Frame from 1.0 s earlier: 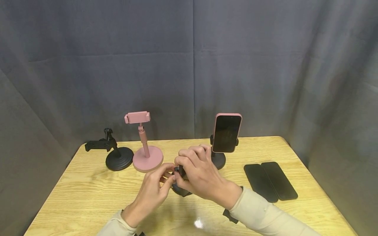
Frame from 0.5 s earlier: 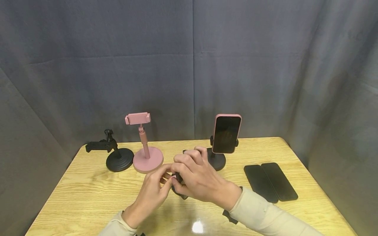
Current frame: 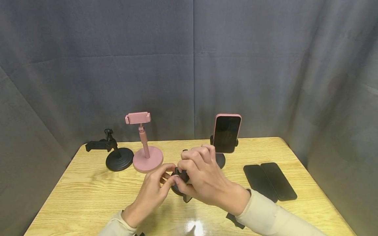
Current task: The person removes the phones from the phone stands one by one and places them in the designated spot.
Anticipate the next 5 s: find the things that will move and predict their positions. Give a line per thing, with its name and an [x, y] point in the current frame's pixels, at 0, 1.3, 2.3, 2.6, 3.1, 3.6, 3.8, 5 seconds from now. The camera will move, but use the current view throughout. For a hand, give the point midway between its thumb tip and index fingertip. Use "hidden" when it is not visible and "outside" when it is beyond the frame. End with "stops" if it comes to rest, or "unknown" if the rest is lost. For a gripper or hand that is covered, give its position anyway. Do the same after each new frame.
black phone: [193, 179] [225, 177] [241, 178] [242, 178] [243, 179] [244, 179] [244, 179] [247, 181]
black phone stand with ridged base: [182, 184] [182, 184] [182, 184] [182, 184] [187, 176] [187, 175] [186, 173] [182, 158]
left hand: [179, 170] [181, 169] [183, 168] [183, 168] [184, 169] [183, 168] [182, 164] [176, 147]
right hand: [179, 167] [208, 163] [223, 161] [225, 160] [226, 162] [227, 162] [226, 161] [228, 164]

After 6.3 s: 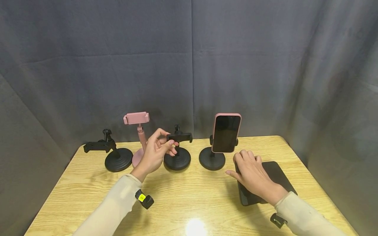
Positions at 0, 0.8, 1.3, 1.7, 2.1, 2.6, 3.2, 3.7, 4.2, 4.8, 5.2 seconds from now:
right hand: [230, 166] [229, 166] [227, 167] [225, 168] [224, 169] [224, 169] [223, 170] stops

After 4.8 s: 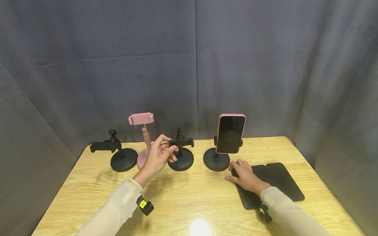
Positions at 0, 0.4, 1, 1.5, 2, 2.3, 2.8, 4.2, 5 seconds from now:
left hand: [176, 143] [176, 143] [177, 143] [177, 148] [177, 154] [180, 157] [186, 163] [207, 147] [216, 137]
right hand: [226, 171] [226, 171] [226, 171] [228, 166] [230, 166] [229, 169] [228, 174] [244, 144] [238, 138]

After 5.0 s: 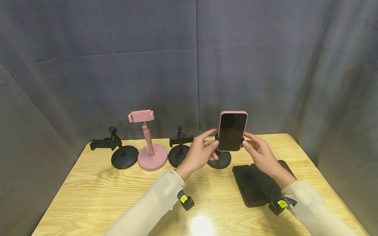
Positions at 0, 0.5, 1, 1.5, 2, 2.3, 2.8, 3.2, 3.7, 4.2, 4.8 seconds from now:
phone in pink case: [232, 131] [232, 131] [232, 131] [232, 133] [227, 138] [224, 142] [214, 153] [204, 160] [197, 165] [191, 167] [189, 166]
black phone stand with smooth base: [219, 155] [219, 155] [220, 157] [220, 160] [214, 168] [211, 172] [203, 182] [197, 188] [191, 191] [188, 193] [187, 190]
left hand: [217, 134] [218, 135] [217, 135] [216, 137] [212, 143] [209, 147] [201, 157] [193, 163] [186, 167] [182, 169] [180, 169]
right hand: [239, 136] [237, 136] [238, 136] [238, 138] [234, 143] [230, 147] [222, 156] [214, 162] [207, 166] [203, 167] [200, 167]

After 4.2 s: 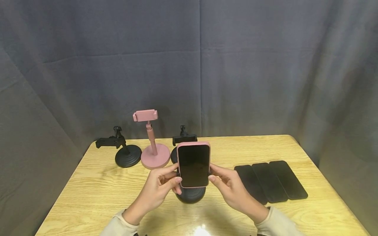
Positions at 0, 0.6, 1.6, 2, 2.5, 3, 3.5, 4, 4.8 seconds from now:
left hand: [185, 167] [183, 167] [182, 166] [183, 166] [183, 166] [182, 166] [183, 167] [182, 167] [181, 174]
right hand: [205, 166] [202, 166] [205, 165] [208, 157] [206, 148] [184, 147] [170, 147] [168, 152] [171, 152]

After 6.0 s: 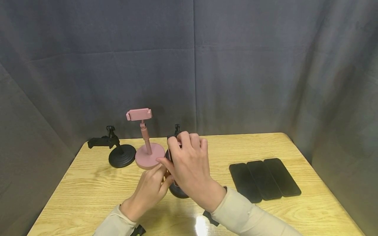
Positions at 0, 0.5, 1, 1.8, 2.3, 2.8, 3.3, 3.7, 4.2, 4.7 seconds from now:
phone in pink case: [185, 163] [185, 164] [186, 164] [186, 164] [186, 165] [186, 165] [186, 166] [185, 167] [184, 170] [184, 176]
right hand: [167, 150] [171, 145] [174, 146] [175, 147] [175, 148] [175, 149] [175, 150] [174, 152] [172, 156] [169, 162]

